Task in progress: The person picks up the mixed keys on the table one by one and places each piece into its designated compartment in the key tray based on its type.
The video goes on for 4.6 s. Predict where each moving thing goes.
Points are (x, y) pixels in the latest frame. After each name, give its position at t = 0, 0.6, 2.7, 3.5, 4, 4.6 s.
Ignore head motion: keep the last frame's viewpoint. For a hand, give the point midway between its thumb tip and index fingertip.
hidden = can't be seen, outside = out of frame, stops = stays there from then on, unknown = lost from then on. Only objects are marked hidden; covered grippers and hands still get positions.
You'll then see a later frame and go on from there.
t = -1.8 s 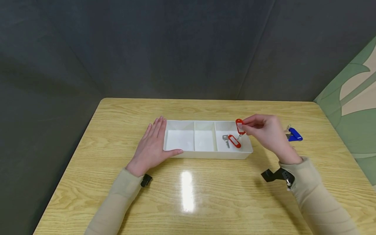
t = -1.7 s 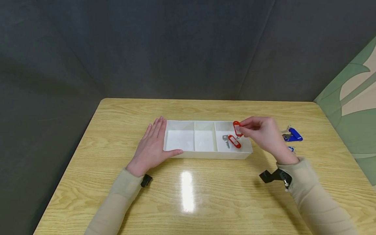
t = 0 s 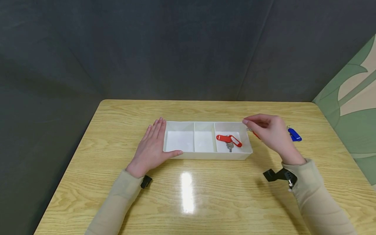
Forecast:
right hand: (249, 122) (252, 120) (270, 117) (275, 119) (274, 124) (270, 128)

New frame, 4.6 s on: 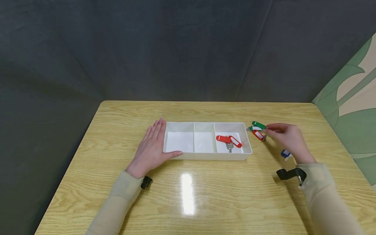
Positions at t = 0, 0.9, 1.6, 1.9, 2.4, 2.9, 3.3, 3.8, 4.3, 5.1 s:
key with red tag: (259, 135) (258, 135) (257, 135) (259, 135) (259, 135) (262, 133) (264, 133) (266, 130) (267, 128) (268, 126)
right hand: (269, 129) (263, 134) (262, 136) (265, 135) (266, 134) (269, 133) (270, 132) (272, 130) (274, 128) (275, 126)

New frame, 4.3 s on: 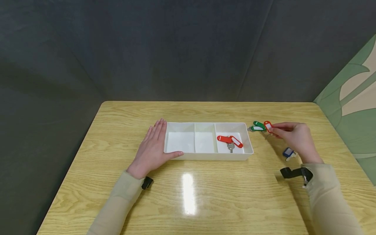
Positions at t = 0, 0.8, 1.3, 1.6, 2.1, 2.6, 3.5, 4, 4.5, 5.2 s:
key with red tag: (269, 128) (269, 126) (267, 125) (267, 124) (264, 121) (262, 120) (261, 119) (259, 118) (258, 118) (256, 117)
right hand: (276, 128) (276, 126) (275, 125) (274, 124) (272, 122) (270, 120) (268, 120) (267, 119) (266, 118) (264, 117)

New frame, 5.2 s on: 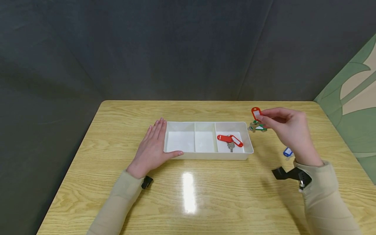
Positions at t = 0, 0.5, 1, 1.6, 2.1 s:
key with red tag: (256, 116) (254, 116) (251, 116) (247, 118) (242, 121)
right hand: (264, 116) (261, 116) (259, 117) (255, 118) (250, 121)

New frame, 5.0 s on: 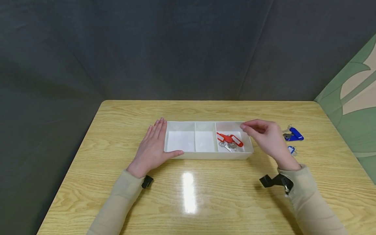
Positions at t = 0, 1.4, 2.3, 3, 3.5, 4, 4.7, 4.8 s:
right hand: (246, 127) (266, 128) (279, 127) (287, 128) (293, 128) (298, 127) (306, 127) (306, 127)

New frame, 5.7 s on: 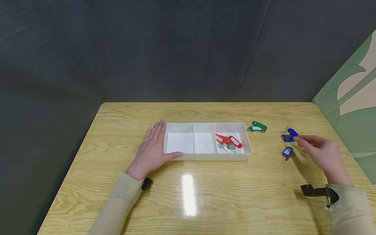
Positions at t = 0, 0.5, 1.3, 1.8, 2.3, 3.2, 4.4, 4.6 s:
right hand: (300, 139) (298, 145) (296, 148) (296, 149) (296, 149) (298, 149) stops

